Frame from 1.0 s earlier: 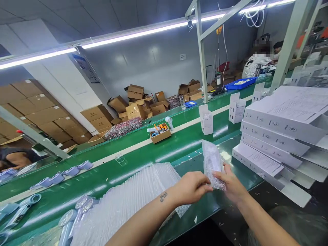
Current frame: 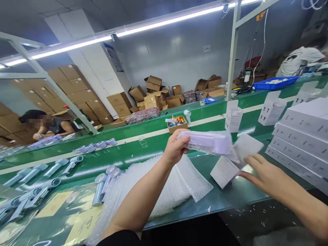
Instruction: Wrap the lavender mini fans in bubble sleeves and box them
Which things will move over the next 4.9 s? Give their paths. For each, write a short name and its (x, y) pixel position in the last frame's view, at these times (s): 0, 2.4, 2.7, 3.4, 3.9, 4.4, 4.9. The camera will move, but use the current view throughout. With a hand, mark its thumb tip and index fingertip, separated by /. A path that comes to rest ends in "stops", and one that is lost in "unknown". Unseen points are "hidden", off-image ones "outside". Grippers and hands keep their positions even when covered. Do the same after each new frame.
white product box: (233, 163) hidden (220, 122) stops
lavender mini fan: (111, 179) (110, 181) (150, 155) (193, 182) (233, 207) (236, 204) (240, 206)
bubble sleeve: (196, 181) hidden hidden (206, 170) (209, 156) (214, 165) (210, 164)
left hand: (193, 137)/(192, 134) (109, 189)/(105, 190) (142, 168)/(140, 167) (209, 184)/(208, 184) (214, 182)/(217, 182) (215, 179)/(218, 178) (217, 180)/(218, 180)

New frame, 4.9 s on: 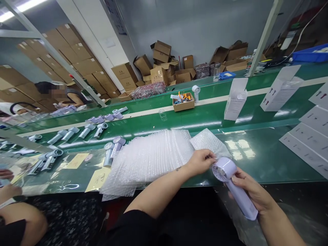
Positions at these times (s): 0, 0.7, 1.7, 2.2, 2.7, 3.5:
lavender mini fan: (234, 186) (241, 189) (249, 153) (213, 160) (196, 123) (210, 137)
bubble sleeve: (210, 145) (222, 143) (249, 154) (211, 159) (195, 122) (210, 134)
white product box: (305, 154) (305, 154) (305, 154) (305, 154) (232, 139) (206, 155)
left hand: (215, 160)/(216, 160) (228, 185)/(231, 183) (228, 132)/(229, 130) (208, 140)/(205, 144) (175, 110)/(177, 112) (221, 122)/(219, 123)
right hand: (232, 177)/(223, 167) (236, 175)/(238, 164) (267, 133)/(276, 140) outside (247, 147)/(245, 143) (215, 150)/(221, 139)

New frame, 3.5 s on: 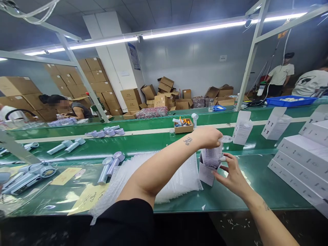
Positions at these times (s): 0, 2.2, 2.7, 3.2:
white product box: (209, 171) (209, 137) stops
lavender mini fan: (115, 163) hidden (116, 163) (138, 143)
left hand: (219, 144)/(218, 145) (157, 126)/(154, 125) (117, 161)/(114, 161) (139, 146)/(134, 153)

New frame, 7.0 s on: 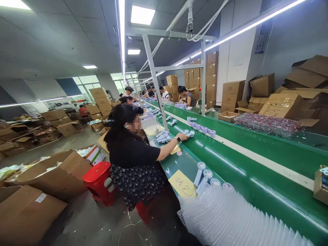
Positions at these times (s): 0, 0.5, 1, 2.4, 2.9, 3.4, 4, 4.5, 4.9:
lavender mini fan: hidden hidden hidden hidden hidden (230, 182) (232, 171) outside hidden

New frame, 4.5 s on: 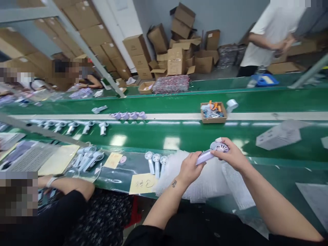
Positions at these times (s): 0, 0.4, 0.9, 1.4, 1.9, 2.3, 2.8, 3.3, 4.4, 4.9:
lavender mini fan: (212, 152) (306, 190) (310, 229) (314, 235) (315, 241) outside outside (321, 195) (291, 195) hidden
bubble sleeve: (242, 190) (239, 175) (253, 177) (258, 183) (260, 193) (299, 215) (306, 216) (271, 175) (263, 181) hidden
white product box: (313, 202) (313, 202) (313, 202) (313, 202) (313, 202) (313, 202) (313, 202) (280, 191) (242, 169) (252, 131)
left hand: (207, 164)/(203, 153) (272, 204)/(260, 194) (262, 195)/(263, 198) (265, 206)/(270, 206) (286, 216)/(284, 214) (318, 216)/(307, 212) outside/(326, 211) (282, 161)/(268, 157) (303, 216)/(287, 189) (152, 174)/(153, 171)

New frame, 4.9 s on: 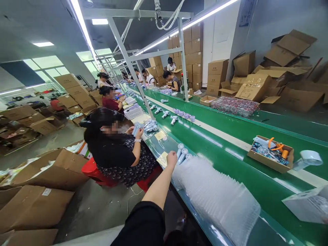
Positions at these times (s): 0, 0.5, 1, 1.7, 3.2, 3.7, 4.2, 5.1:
light blue mini fan: (179, 150) (178, 144) outside outside outside outside outside outside
bubble sleeve: hidden (234, 206) (242, 211) (252, 217) outside outside outside outside
light blue mini fan: (182, 156) (182, 156) (182, 156) (182, 156) (182, 156) (182, 156) (182, 145) outside
bubble sleeve: hidden hidden hidden hidden (259, 235) (259, 235) (259, 235) (267, 233)
left hand: (177, 154)/(178, 154) (178, 148)/(177, 151) outside/(238, 240) (239, 229)/(239, 230) outside (202, 164)/(203, 165) (182, 149)/(181, 151) outside

